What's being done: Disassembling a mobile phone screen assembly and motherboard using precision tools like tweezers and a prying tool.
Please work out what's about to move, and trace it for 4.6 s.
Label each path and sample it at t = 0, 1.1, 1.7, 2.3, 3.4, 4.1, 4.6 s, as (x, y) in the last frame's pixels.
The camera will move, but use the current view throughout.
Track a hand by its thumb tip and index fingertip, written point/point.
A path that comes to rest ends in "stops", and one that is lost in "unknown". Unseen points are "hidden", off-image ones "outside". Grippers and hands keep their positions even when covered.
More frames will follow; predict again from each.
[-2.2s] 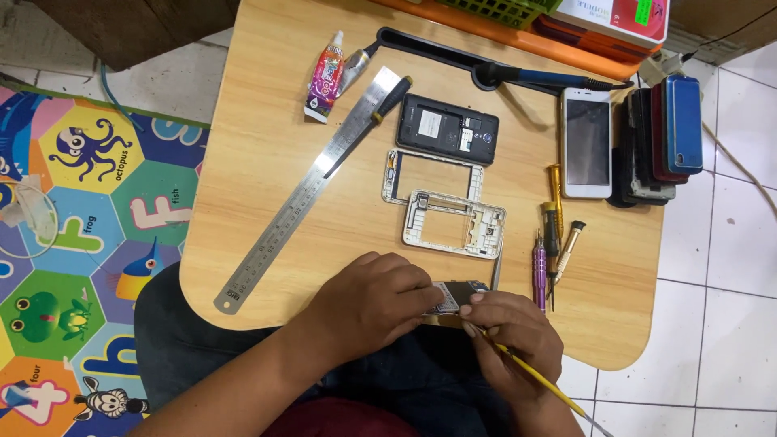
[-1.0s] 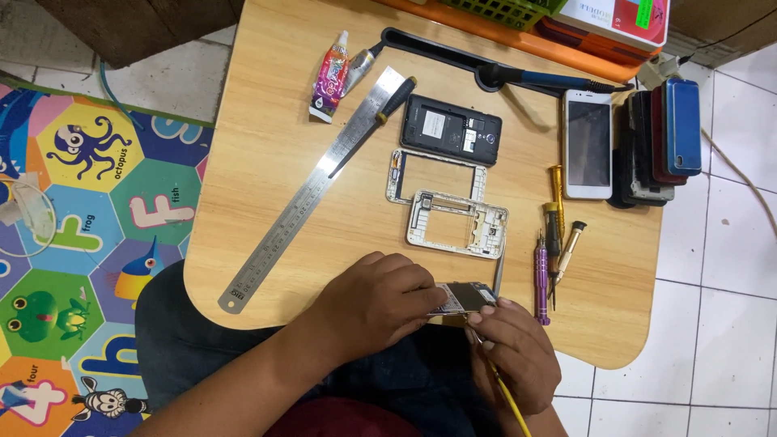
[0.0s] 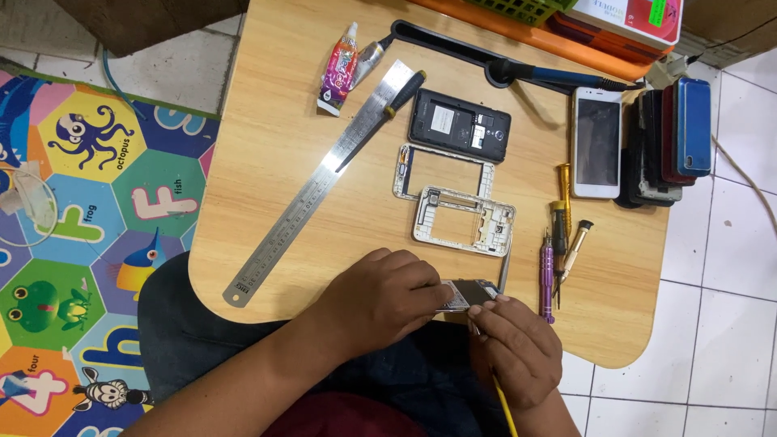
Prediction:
yellow-handled prying tool: (501, 398) (523, 402) (516, 399) (510, 398) (488, 396) (473, 398) (483, 402)
left hand: (436, 303)/(445, 295) (438, 303)/(444, 298) (437, 303)/(444, 298) (436, 300)/(442, 297) (431, 299)/(435, 297) (421, 300)/(434, 292) (421, 296)/(430, 296)
right hand: (470, 327)/(483, 345) (467, 330)/(476, 332) (466, 326)/(481, 345) (464, 324)/(484, 351) (446, 323)/(469, 349) (447, 338)/(446, 334) (448, 346)/(449, 337)

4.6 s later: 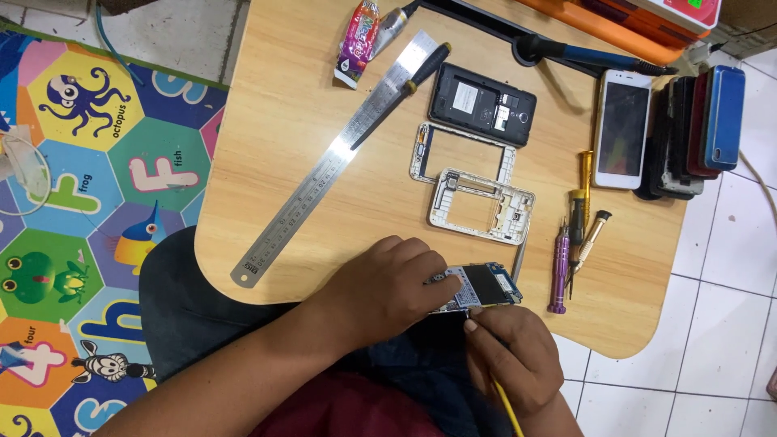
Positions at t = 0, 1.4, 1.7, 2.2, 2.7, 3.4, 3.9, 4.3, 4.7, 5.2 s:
phone screen assembly with motherboard: (466, 288) (467, 292) (467, 293) (467, 293) (468, 293) (468, 292) (467, 293) (468, 293) (473, 275) (475, 273)
yellow-handled prying tool: (503, 395) (523, 406) (534, 408) (546, 409) (554, 405) (548, 403) (560, 400) (564, 386) (569, 371) (535, 379)
left hand: (437, 284)/(447, 284) (437, 287)/(453, 284) (437, 289)/(454, 284) (434, 291)/(454, 285) (435, 290)/(454, 286) (441, 289)/(455, 284) (439, 291)/(453, 286) (437, 294)/(452, 288) (440, 303)/(463, 274) (448, 306)/(458, 272)
right hand: (467, 336)/(468, 327) (486, 341)/(485, 334) (492, 333)/(496, 331) (504, 335)/(502, 328) (507, 328)/(510, 328) (508, 334)/(510, 331) (512, 339)/(512, 328) (507, 318)/(517, 329) (508, 299)/(517, 306) (506, 301)/(511, 306)

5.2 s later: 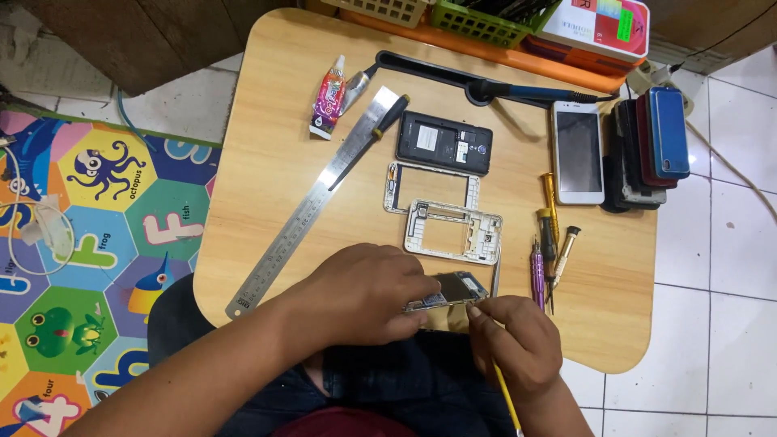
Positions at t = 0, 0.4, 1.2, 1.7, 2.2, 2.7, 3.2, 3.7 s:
yellow-handled prying tool: (503, 385) (497, 381) (474, 385) (459, 380) (461, 387) (477, 385) (506, 349) (503, 366)
left hand: (421, 323)/(430, 291) (443, 310)/(427, 294) (447, 321)/(419, 303) (403, 295)/(398, 297) (399, 293)/(403, 302) (399, 291)/(396, 301) (403, 286)/(397, 298) (399, 312)/(402, 311)
right hand: (471, 313)/(476, 317) (463, 311)/(469, 312) (450, 310)/(452, 313) (438, 302)/(440, 307) (439, 304)/(440, 308) (437, 301)/(435, 306) (446, 309)/(439, 304) (443, 321)/(442, 316)

